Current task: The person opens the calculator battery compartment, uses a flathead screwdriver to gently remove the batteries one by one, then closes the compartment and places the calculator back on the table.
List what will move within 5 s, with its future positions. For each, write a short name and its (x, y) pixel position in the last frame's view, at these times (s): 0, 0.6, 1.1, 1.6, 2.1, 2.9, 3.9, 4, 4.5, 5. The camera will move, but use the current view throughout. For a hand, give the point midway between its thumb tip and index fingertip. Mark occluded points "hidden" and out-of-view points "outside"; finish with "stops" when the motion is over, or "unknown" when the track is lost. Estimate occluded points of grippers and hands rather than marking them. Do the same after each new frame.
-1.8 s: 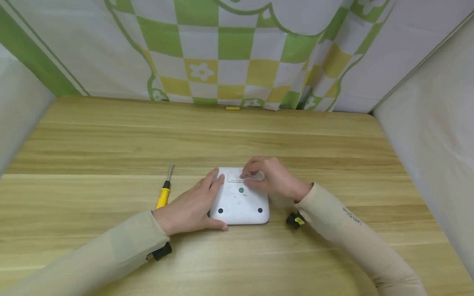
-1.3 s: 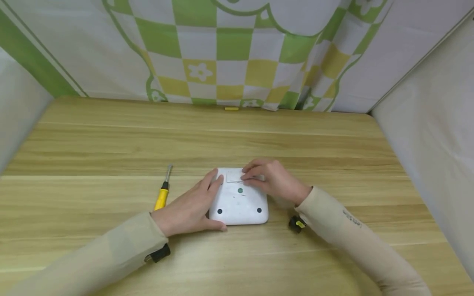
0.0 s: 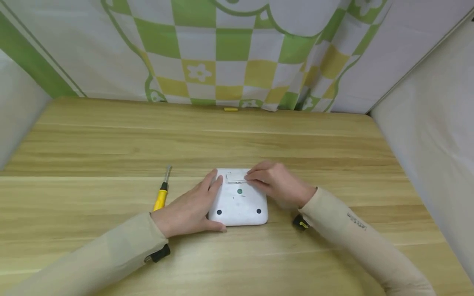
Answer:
white calculator: (238, 197) (238, 198) (238, 197) (239, 198) (239, 197) (239, 197) (241, 191) (241, 190) (242, 185) (242, 183)
left hand: (218, 201) (219, 201) (218, 201) (219, 201) (219, 202) (213, 201) (216, 195) (216, 195) (217, 188) (215, 182)
right hand: (241, 181) (232, 180) (232, 179) (236, 182) (245, 190) (251, 194) (255, 186) (256, 186) (256, 182) (256, 180)

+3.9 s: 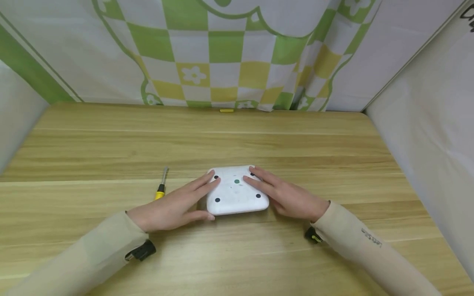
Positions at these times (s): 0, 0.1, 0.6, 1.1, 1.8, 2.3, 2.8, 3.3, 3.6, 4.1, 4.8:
white calculator: (237, 191) (237, 190) (238, 185) (238, 183) (237, 180) (236, 180) (236, 179) (239, 179) stops
left hand: (212, 195) (212, 195) (212, 188) (211, 183) (209, 176) (209, 176) (212, 183) (220, 185) (221, 185) (226, 191) (227, 191)
right hand: (251, 186) (252, 185) (251, 181) (252, 180) (252, 178) (252, 177) (253, 174) (250, 174) (248, 175) (245, 177) (248, 166)

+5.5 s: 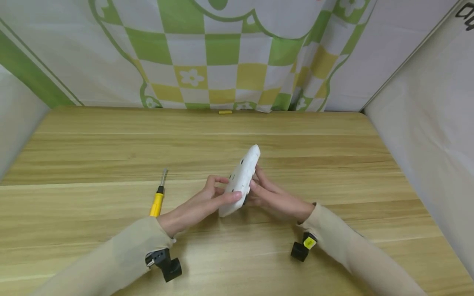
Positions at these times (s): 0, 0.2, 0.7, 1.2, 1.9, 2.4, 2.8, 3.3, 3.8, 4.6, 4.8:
white calculator: (240, 181) (240, 180) (239, 180) (228, 187) (228, 186) (229, 185) (231, 185) stops
left hand: (228, 185) (228, 183) (229, 184) (225, 182) (213, 173) (208, 173) (207, 177) stops
right hand: (243, 168) (242, 167) (239, 169) (236, 182) (243, 181) (248, 179) (249, 177) (251, 176) (252, 179) stops

